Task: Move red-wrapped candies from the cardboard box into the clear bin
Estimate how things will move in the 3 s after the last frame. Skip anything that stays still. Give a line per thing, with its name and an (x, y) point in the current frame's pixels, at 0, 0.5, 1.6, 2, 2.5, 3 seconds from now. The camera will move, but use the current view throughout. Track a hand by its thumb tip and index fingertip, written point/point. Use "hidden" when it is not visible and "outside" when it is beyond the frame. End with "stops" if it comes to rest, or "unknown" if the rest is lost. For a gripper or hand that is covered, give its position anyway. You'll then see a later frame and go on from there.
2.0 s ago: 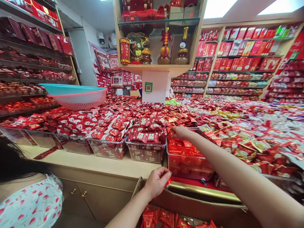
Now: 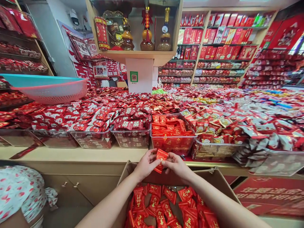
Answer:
red-wrapped candy: (161, 160) (162, 159) (164, 123) (163, 124) (162, 122) hidden
left hand: (160, 159)/(159, 150) (160, 162)/(162, 157) (154, 159)/(155, 159) stops
right hand: (162, 162)/(163, 159) (167, 158)/(166, 157) (165, 127)/(166, 127) (165, 127)/(164, 125) (164, 126)/(165, 126) (172, 124)/(169, 119)

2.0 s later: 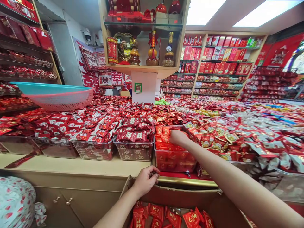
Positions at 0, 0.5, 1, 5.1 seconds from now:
right hand: (170, 139)/(169, 137) (168, 138)/(170, 138) (176, 136)/(173, 131) unknown

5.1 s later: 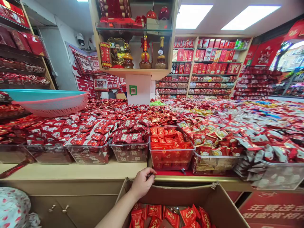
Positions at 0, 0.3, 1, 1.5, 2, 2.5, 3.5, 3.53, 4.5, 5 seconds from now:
pair of red-wrapped candies: hidden hidden (165, 191) (165, 187) (164, 184) (164, 131) hidden hidden hidden hidden
left hand: (154, 176)/(156, 176) (155, 176)/(157, 176) (167, 185)/(164, 182) (167, 185)/(166, 180) (169, 193)/(165, 173) (158, 175)/(158, 172) (158, 178)/(159, 177) (158, 178)/(160, 177) (159, 180)/(160, 178) (174, 191)/(171, 188)

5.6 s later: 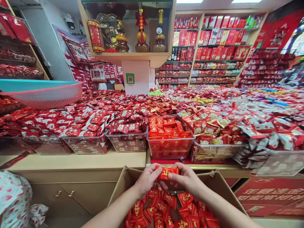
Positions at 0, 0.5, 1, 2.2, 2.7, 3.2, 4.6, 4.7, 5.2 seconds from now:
red-wrapped candy: (167, 173) (164, 169) (167, 170) (165, 172) (174, 120) (167, 121) hidden hidden hidden
left hand: (163, 168)/(167, 171) (166, 176)/(167, 166) (170, 178)/(167, 165) (153, 163)/(155, 162) (152, 162)/(154, 162) (152, 162)/(154, 162) (152, 162)/(154, 162) (151, 162)/(154, 162) (153, 164)/(155, 164)
right hand: (169, 175)/(174, 176) (174, 165)/(171, 165) (171, 170)/(171, 169) (169, 168)/(168, 168) (175, 118)/(174, 114) (169, 120)/(167, 119) (171, 123)/(170, 122) (170, 122)/(170, 121) unknown

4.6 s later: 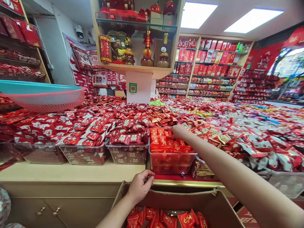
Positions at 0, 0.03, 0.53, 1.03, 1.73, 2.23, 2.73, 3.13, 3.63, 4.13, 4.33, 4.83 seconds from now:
red-wrapped candy: hidden hidden hidden hidden (162, 190) (164, 194) (159, 189) (162, 188) (174, 167) (177, 137) (174, 138) (170, 139)
left hand: (154, 177)/(156, 177) (154, 177)/(155, 177) (155, 179)/(157, 179) (154, 179)/(156, 178) (158, 177)/(159, 190) (166, 192)/(164, 185) (161, 182)/(157, 169) (159, 179)/(157, 168) (154, 173)/(155, 172) (156, 179)/(155, 176) (156, 179)/(155, 176) (156, 180)/(156, 179)

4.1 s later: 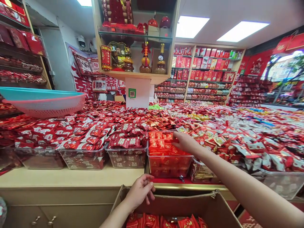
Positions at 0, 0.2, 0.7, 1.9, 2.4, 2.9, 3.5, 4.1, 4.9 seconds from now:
red-wrapped candy: (174, 140) (172, 142) (168, 142) hidden hidden hidden hidden hidden hidden
red-wrapped candy: hidden hidden hidden hidden hidden hidden (169, 196) (169, 189) (181, 139)
left hand: (155, 182)/(154, 179) (155, 182)/(154, 180) (155, 183)/(154, 182) (155, 183)/(154, 182) (158, 190)/(158, 187) (159, 191)/(160, 189) (167, 192)/(171, 193) (166, 190)/(166, 192) (159, 184)/(159, 192)
right hand: (174, 143)/(174, 141) (172, 145)/(173, 142) (172, 146)/(170, 147) (160, 144)/(159, 143) unknown

